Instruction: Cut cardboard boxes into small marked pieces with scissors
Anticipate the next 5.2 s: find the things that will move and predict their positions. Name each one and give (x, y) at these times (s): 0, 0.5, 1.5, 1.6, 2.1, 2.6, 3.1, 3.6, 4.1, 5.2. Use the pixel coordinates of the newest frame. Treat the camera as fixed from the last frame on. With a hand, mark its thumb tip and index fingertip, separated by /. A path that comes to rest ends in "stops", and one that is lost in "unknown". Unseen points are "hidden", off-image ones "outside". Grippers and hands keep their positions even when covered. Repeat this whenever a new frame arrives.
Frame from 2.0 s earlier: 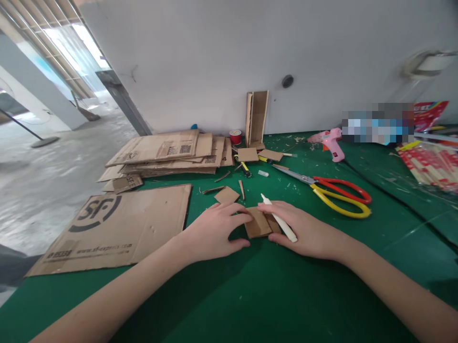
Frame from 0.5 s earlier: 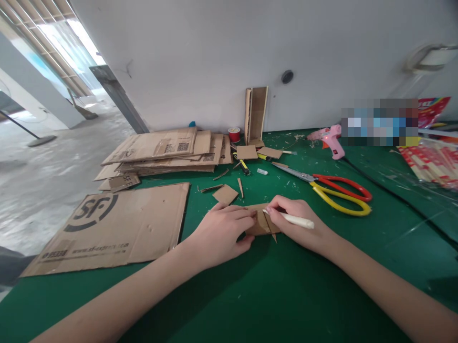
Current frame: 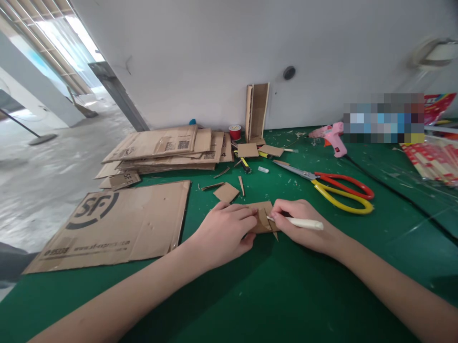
white marker pen: (296, 222) (305, 222) (296, 235) (299, 227) (293, 223) (288, 221) (288, 221) (287, 220) (285, 215) (282, 199)
small cardboard template square: (259, 220) (259, 220) (250, 224) (250, 225) (251, 225) (249, 225) (249, 225) (249, 226) (248, 226) (231, 199)
cardboard piece with white lines: (270, 212) (271, 216) (255, 242) stops
left hand: (253, 232)/(256, 228) (254, 232)/(256, 228) (239, 229)/(246, 233) (242, 230)/(246, 233) (245, 232)/(248, 234) (247, 232)/(255, 235) (246, 231)/(252, 234) (247, 228)/(254, 236) (245, 230)/(254, 233) (235, 205)/(231, 208)
right hand: (274, 215)/(280, 224) (279, 220)/(287, 232) (272, 227)/(263, 226) (273, 216)/(266, 214) (267, 221)/(279, 230) (265, 222)/(274, 231) (264, 221)/(273, 230) (264, 222)/(273, 230) (263, 215)/(271, 223) (273, 196)/(265, 193)

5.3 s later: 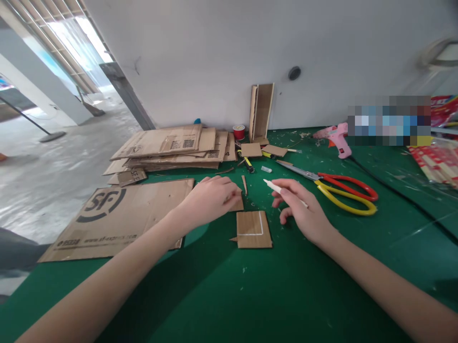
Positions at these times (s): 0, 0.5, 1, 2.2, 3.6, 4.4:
white marker pen: (286, 193) (303, 182) (291, 185) (280, 189) stops
clear marker cap: (266, 170) (258, 170) (250, 170) (261, 179) (267, 173) (267, 173)
scissors with red and yellow handles: (319, 179) (319, 179) (319, 179) (319, 179) (320, 166) (301, 190)
cardboard piece with white lines: (253, 230) (253, 230) (253, 230) (253, 230) (240, 153) (244, 156)
left hand: (238, 196)/(234, 200) (261, 170)/(266, 173) (252, 169)/(252, 163) (251, 182)/(254, 175) (248, 164)/(244, 159) (251, 166)/(253, 164)
right hand: (279, 189)/(273, 187) (296, 178)/(303, 178) (294, 182)/(295, 186) (276, 195)/(273, 189) (305, 186)/(312, 184) (296, 206)/(300, 205)

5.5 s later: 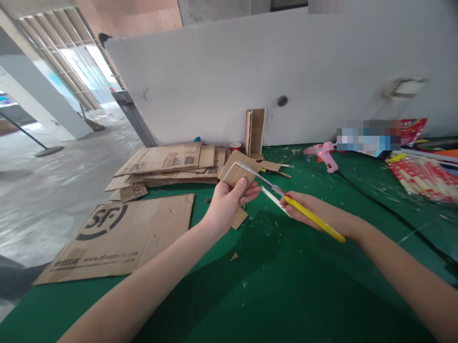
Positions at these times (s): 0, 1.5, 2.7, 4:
cardboard piece with white lines: (239, 171) (243, 172) (246, 177) (249, 180)
left hand: (247, 178)/(250, 177) (251, 181)/(254, 182) (255, 187)/(258, 190) (259, 190)/(262, 196)
right hand: (280, 211)/(282, 210) (282, 216)/(286, 215) (280, 217)/(294, 220) (278, 214)/(297, 224)

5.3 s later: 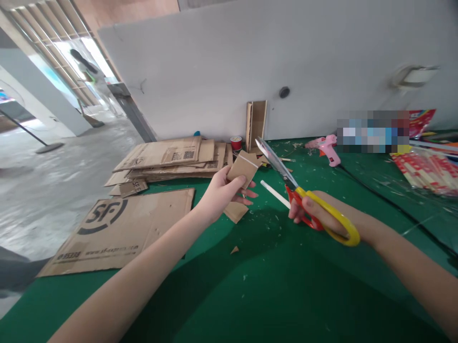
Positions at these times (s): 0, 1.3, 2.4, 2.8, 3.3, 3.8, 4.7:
scissors with red and yellow handles: (296, 190) (295, 195) (294, 198) stops
cardboard piece with white lines: (243, 170) (243, 167) (243, 169) (246, 169) (246, 169) (247, 173) (250, 177)
left hand: (248, 177)/(247, 173) (248, 173)/(246, 173) (247, 176)/(246, 176) (248, 177)/(247, 177) (248, 178)/(249, 177) (250, 180)/(249, 179) (252, 184)/(252, 182)
right hand: (298, 198)/(295, 217) (292, 210)/(297, 216) (289, 211)/(304, 218) (292, 213)/(295, 215) (286, 207)/(306, 217) (286, 210)/(302, 218) (287, 213)/(296, 218)

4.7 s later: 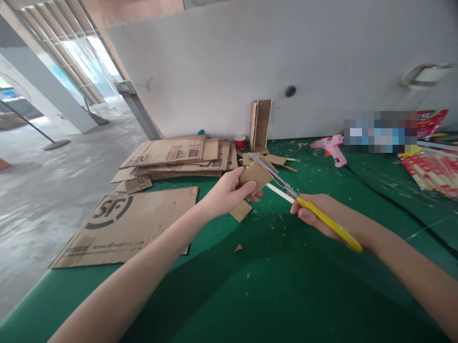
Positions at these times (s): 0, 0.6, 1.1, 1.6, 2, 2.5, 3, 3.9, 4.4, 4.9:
scissors with red and yellow handles: (298, 199) (298, 200) (298, 200) (295, 199) (299, 191) (305, 186) (304, 187) (321, 176) (315, 177) (316, 176)
small cardboard template square: (241, 211) (241, 211) (241, 211) (241, 211) (241, 211) (241, 211) (240, 214) (228, 203) stops
cardboard piece with white lines: (255, 176) (255, 177) (256, 177) (264, 186) (256, 194) (242, 192) (241, 204) (223, 202) (213, 201) (213, 201)
plain cardboard rectangle: (277, 160) (277, 160) (277, 160) (277, 160) (277, 160) (277, 160) (277, 160) (277, 160) (280, 190) (286, 236)
left hand: (258, 183)/(258, 181) (259, 182)/(259, 180) (259, 183)/(259, 183) (266, 192)/(265, 193) (256, 199)/(256, 190) (239, 194)/(246, 187) (243, 213)/(243, 197) (249, 171)/(249, 168) (283, 164)/(281, 161) (274, 248)/(275, 231)
right hand: (292, 213)/(302, 218) (288, 207)/(308, 219) (289, 209)/(308, 218) (286, 205)/(305, 221) (290, 197)/(316, 213) (300, 195)/(317, 200) (300, 196)/(318, 200) (312, 184)/(328, 192) stops

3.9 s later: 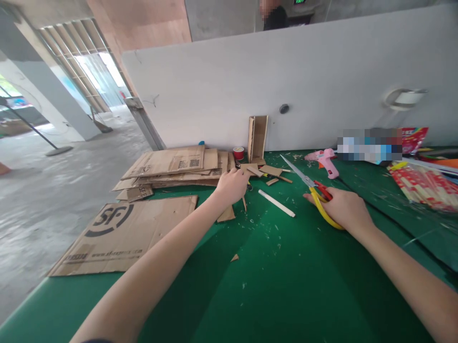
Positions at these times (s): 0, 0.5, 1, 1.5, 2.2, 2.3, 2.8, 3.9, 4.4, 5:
white marker pen: (276, 203) (276, 203) (276, 203) (276, 203) (278, 205) (279, 206) (285, 201) (281, 207) (289, 210) (294, 214)
clear marker cap: (262, 192) (262, 192) (262, 192) (262, 192) (266, 195) (266, 197) (273, 192) (274, 201) (276, 207) (276, 211)
cardboard piece with white lines: (220, 211) (211, 210) (211, 210) (214, 210) (268, 232) (268, 232) (271, 238) (265, 244) (258, 240) (259, 239)
plain cardboard rectangle: (271, 171) (273, 200) (277, 245) (276, 252) (276, 252) (276, 252) (278, 253) (274, 255) (268, 249) (266, 249)
left hand: (245, 181)/(246, 179) (278, 175)/(277, 173) (268, 258)/(269, 241) (213, 216)/(211, 203) (271, 248)/(262, 232) (271, 248)/(265, 227) (268, 245)/(279, 238) (263, 255)/(272, 240) (257, 259)/(267, 232) (252, 240)/(263, 239)
right hand: (305, 195)/(321, 203) (303, 197)/(318, 202) (305, 197)/(320, 203) (317, 201)/(323, 204) (288, 211)/(278, 199) (288, 211)/(279, 200) (285, 203)/(281, 201) (282, 208)/(275, 203) (280, 210)/(280, 197) (293, 199)/(285, 196)

